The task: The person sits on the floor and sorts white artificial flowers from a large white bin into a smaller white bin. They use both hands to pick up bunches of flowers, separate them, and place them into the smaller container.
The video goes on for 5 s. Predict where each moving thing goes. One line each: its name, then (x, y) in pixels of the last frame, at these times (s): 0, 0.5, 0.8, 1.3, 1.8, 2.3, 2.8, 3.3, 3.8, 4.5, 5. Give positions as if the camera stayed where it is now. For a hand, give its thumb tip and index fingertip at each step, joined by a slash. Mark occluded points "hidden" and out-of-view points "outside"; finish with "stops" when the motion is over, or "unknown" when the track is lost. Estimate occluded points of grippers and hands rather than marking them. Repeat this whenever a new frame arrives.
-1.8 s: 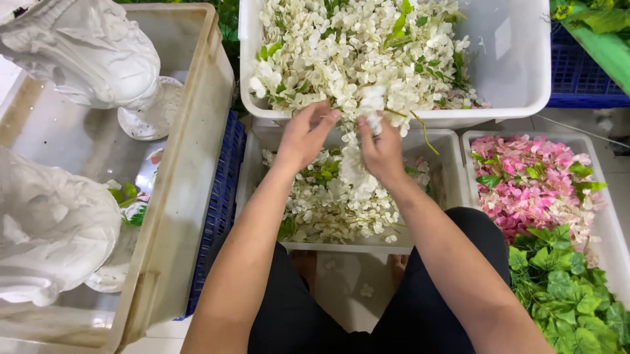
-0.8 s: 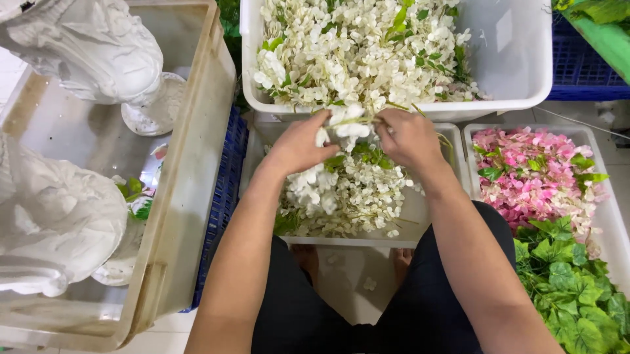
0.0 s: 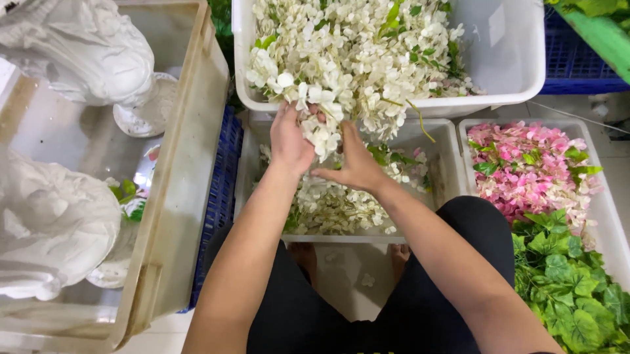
white artificial flower sprig: (317, 123) (298, 122) (307, 131) (344, 183) (336, 187) (338, 193) (337, 194) (347, 191) hidden hidden hidden
left hand: (295, 102)/(299, 99) (261, 98)/(259, 101) (258, 120)/(242, 96) (330, 192)/(337, 174) (322, 173)/(312, 168) (328, 217)/(321, 189) (327, 213)/(322, 200) (336, 201)/(324, 185) (371, 173)/(370, 168) (380, 160)/(372, 155) (377, 160)/(375, 157)
right hand: (311, 175)/(338, 124) (333, 154)/(339, 138) (366, 158)/(358, 134) (362, 192)/(355, 170) (351, 203)/(355, 179) (351, 221)/(352, 199) (349, 229)/(352, 205) (366, 196)/(370, 196) (388, 171)/(386, 163) (378, 168)/(377, 167) (369, 176)/(372, 167)

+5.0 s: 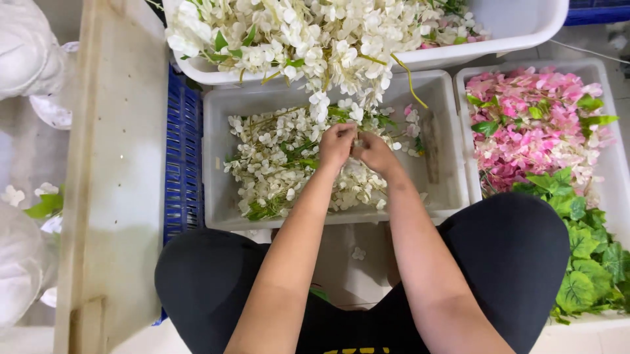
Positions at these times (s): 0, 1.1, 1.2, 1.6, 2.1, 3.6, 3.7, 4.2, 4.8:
small white artificial flower sprig: (356, 141) (347, 144) (350, 149) (352, 158) (333, 164) (326, 167) (322, 168) (326, 165) hidden
left hand: (355, 129)/(354, 125) (331, 127)/(331, 120) (347, 138)/(338, 122) (334, 161)/(334, 156) (327, 132)/(342, 128) (306, 183)/(295, 154) (312, 190)/(297, 170) (321, 183)/(298, 166) (322, 125)/(307, 100)
right hand: (348, 149)/(351, 137) (342, 171)/(338, 166) (333, 171)/(330, 168) (367, 144)/(377, 147) (333, 169)/(332, 173) (349, 193)/(346, 170) (328, 196)/(339, 177) (338, 179)/(346, 165) (339, 110)/(344, 94)

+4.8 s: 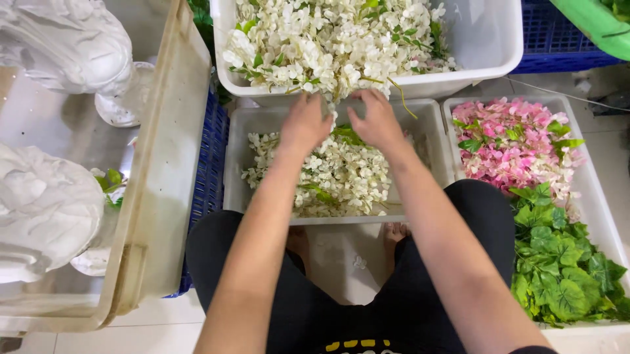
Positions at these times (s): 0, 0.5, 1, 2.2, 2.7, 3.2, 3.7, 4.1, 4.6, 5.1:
long white flower stem with green leaves: hidden hidden (348, 51) (383, 9) (298, 14) (336, 1) (370, 9) (386, 9) (364, 3) outside
left hand: (333, 121)/(322, 104) (268, 92)/(268, 94) (313, 96)/(305, 89) (345, 102)/(339, 79) (301, 61)/(306, 61) (335, 53)/(337, 52) (352, 81)/(361, 76) (344, 79)/(349, 88) (334, 70)/(336, 83) (310, 50)/(315, 68)
right hand: (347, 111)/(351, 99) (301, 102)/(299, 91) (326, 63)/(323, 59) (433, 19)/(424, 9) (319, 88)/(309, 84) (355, 44)/(345, 49) (375, 39)/(374, 46) (369, 42)/(377, 16) (354, 44)/(381, 13) (354, 45)/(346, 44)

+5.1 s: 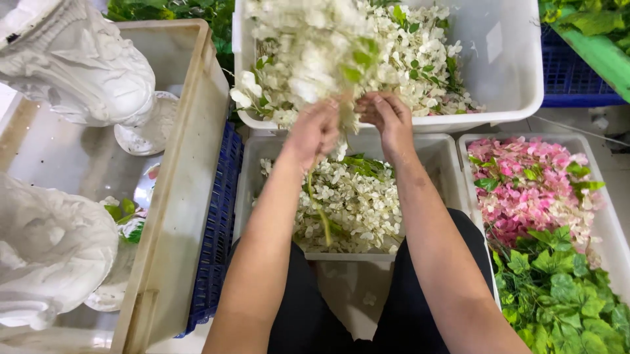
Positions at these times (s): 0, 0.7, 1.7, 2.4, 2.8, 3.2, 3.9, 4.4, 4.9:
long white flower stem with green leaves: (320, 54) (419, 63) (353, 70) (330, 90) (348, 92) (373, 88) (386, 112) (376, 128) (358, 128)
left hand: (333, 104)/(337, 122) (329, 102)/(343, 100) (360, 162)/(356, 165) (329, 112)/(314, 112) (352, 137)/(352, 132) (358, 142)/(368, 145) (367, 148)/(376, 158) (409, 174)/(384, 171) (318, 98)/(362, 123)
right hand: (375, 96)/(367, 94) (504, 79)/(478, 70) (330, 125)/(355, 103) (324, 184)/(324, 179) (366, 100)/(352, 124) (431, 80)/(397, 72) (409, 89)/(415, 87) (396, 104)/(407, 93) (369, 116)/(378, 96)

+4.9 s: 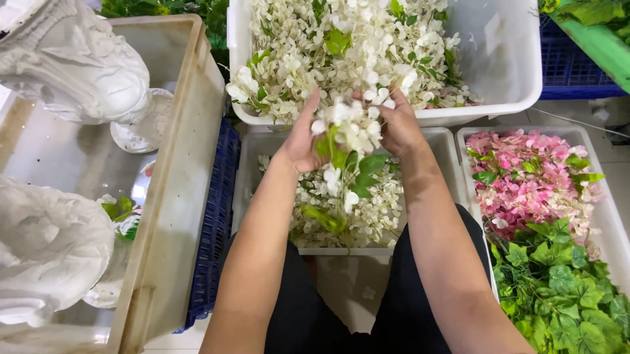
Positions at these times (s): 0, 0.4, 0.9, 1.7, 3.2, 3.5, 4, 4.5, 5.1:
long white flower stem with green leaves: (354, 120) (365, 114) (373, 104) (383, 117) (387, 108) (372, 106) (373, 107) (362, 107) (307, 107)
left hand: (313, 90)/(358, 115) (359, 132)/(359, 142) (354, 119)/(356, 130) (358, 170)/(352, 183) (376, 129)/(368, 126) (363, 125)/(363, 143) (357, 135)/(353, 132) (349, 118)/(333, 141) (293, 87)/(310, 103)
right hand: (366, 108)/(375, 87) (370, 97)/(370, 67) (414, 83)/(402, 75) (424, 75)/(421, 63) (442, 74)/(432, 64) (405, 75)/(386, 70) (435, 79)/(426, 62) (446, 80)/(438, 70) (412, 80)/(415, 62)

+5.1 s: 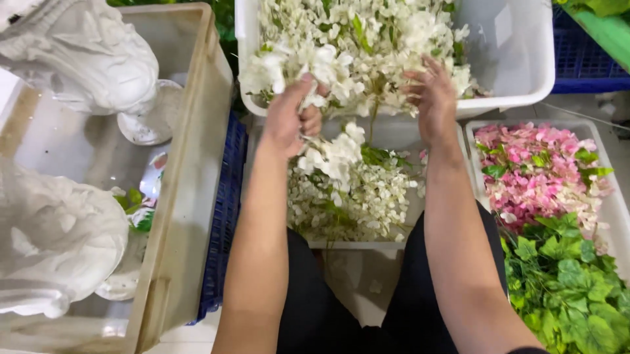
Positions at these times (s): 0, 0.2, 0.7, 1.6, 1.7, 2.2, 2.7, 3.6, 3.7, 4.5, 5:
long white flower stem with green leaves: (320, 98) (325, 104) (324, 111) (436, 117) (447, 107) (466, 139) (469, 145) (387, 181) (394, 187) (368, 187) (364, 193)
left hand: (306, 77)/(323, 94) (311, 74)/(330, 91) (309, 88)/(326, 100) (363, 127)/(375, 131) (361, 124)/(379, 137) (427, 211)/(404, 161) (397, 197)/(383, 183) (345, 202)/(344, 204) (344, 199)/(345, 197) (318, 200)/(322, 169) (342, 230)/(341, 201)
right hand: (424, 71)/(426, 53) (353, 135)/(341, 96) (359, 177)/(350, 155) (511, 87)/(536, 85) (515, 93)/(521, 79) (525, 100)/(513, 104) (555, 108)/(539, 109) (391, 209)/(377, 176) (367, 208)/(374, 193) (358, 216)/(365, 176) (359, 226)/(377, 197)

